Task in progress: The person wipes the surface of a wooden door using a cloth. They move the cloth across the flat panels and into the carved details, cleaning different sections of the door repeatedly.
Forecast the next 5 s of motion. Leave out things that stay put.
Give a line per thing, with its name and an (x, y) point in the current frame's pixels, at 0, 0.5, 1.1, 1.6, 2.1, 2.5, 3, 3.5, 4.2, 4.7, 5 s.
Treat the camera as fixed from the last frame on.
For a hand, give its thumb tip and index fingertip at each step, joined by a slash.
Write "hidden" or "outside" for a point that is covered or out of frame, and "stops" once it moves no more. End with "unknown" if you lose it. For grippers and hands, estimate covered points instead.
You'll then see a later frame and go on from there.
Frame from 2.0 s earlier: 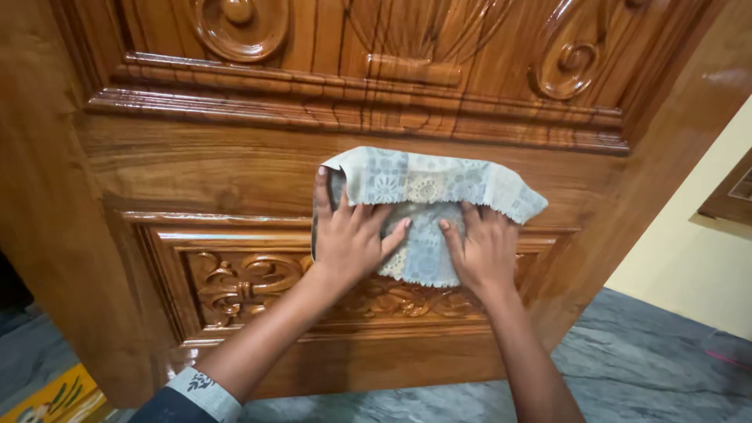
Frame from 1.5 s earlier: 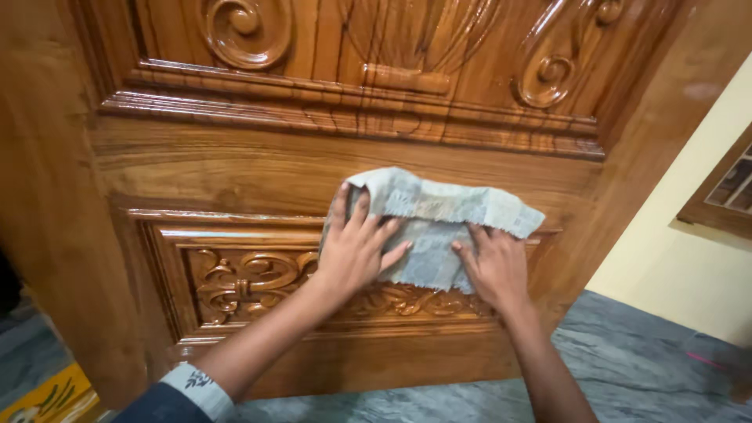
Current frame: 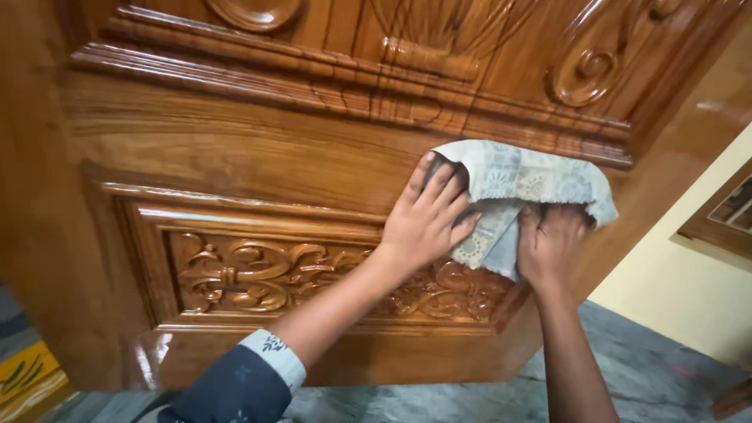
blue-grey patterned cloth: (517, 197) (515, 238) (473, 202) (438, 230) (380, 193) (336, 190) (307, 224) (260, 171) (248, 244) (254, 280) (326, 284)
left hand: (478, 214)/(461, 189) (479, 256)/(464, 228) (427, 225)/(408, 194) (391, 266)/(379, 229) (328, 225)/(299, 172) (279, 219)/(259, 193) (252, 259)/(232, 227) (181, 196)/(156, 175) (175, 268)/(152, 262) (210, 300)/(189, 272) (297, 301)/(268, 268)
right hand: (526, 209)/(544, 200) (520, 252)/(540, 243) (481, 220)/(511, 199) (448, 248)/(471, 233) (392, 215)/(423, 190) (351, 219)/(388, 193) (332, 250)/(362, 219) (284, 195)/(326, 177) (277, 259)/(311, 242) (295, 299)/(308, 272) (367, 297)/(386, 274)

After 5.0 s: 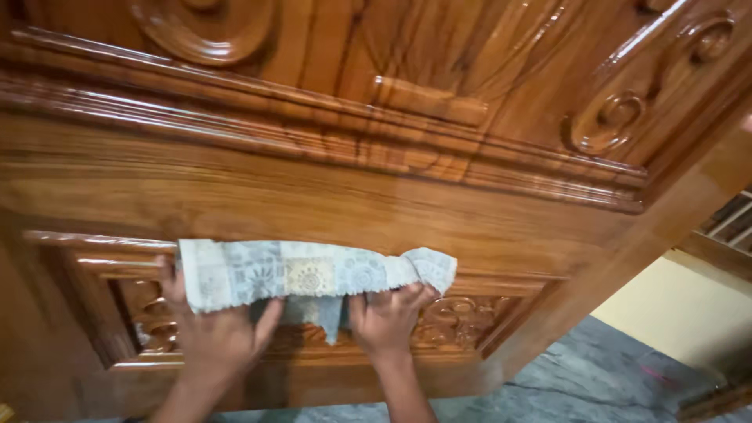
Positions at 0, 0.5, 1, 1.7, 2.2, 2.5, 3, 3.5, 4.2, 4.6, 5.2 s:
blue-grey patterned cloth: (313, 280) (435, 286) (471, 283) (337, 274) (186, 271) (109, 276) (53, 300) (202, 225) (259, 249) (303, 272) (347, 293)
left hand: (282, 301)/(249, 265) (408, 305)/(388, 281) (433, 302)/(423, 279) (288, 298)/(270, 274) (120, 297)/(94, 273) (27, 304)/outside outside (166, 247)/(146, 216) (247, 257)/(214, 232) (300, 280)/(263, 265) (344, 305)/(323, 267)
right hand: (356, 290)/(377, 267) (464, 291)/(482, 268) (489, 287)/(522, 262) (363, 287)/(406, 246) (224, 288)/(268, 245) (167, 292)/(216, 259) (121, 328)/(159, 287) (256, 264)/(304, 211) (298, 270)/(338, 242) (341, 290)/(373, 265) (383, 301)/(422, 284)

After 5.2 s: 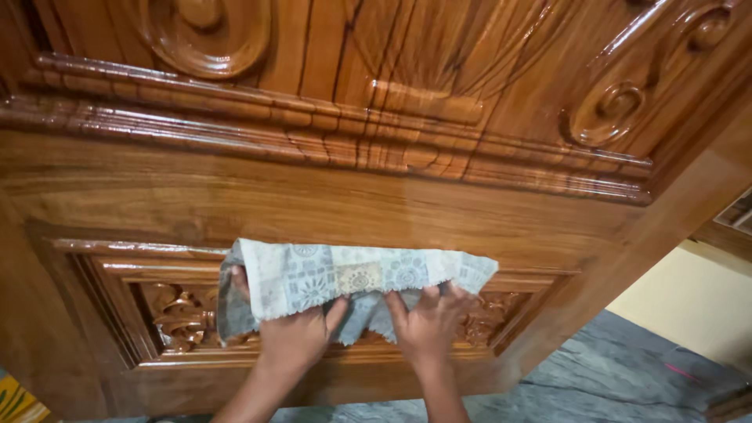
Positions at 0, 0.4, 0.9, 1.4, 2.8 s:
blue-grey patterned cloth: (350, 284) (388, 282) (443, 272) (423, 282) (68, 282)
left hand: (346, 295)/(325, 258) (386, 298)/(369, 270) (419, 276)/(407, 264) (403, 298)/(380, 277) (49, 292)/outside
right hand: (387, 293)/(425, 276) (435, 283)/(455, 268) (478, 278)/(506, 261) (450, 285)/(498, 257) (120, 318)/(170, 281)

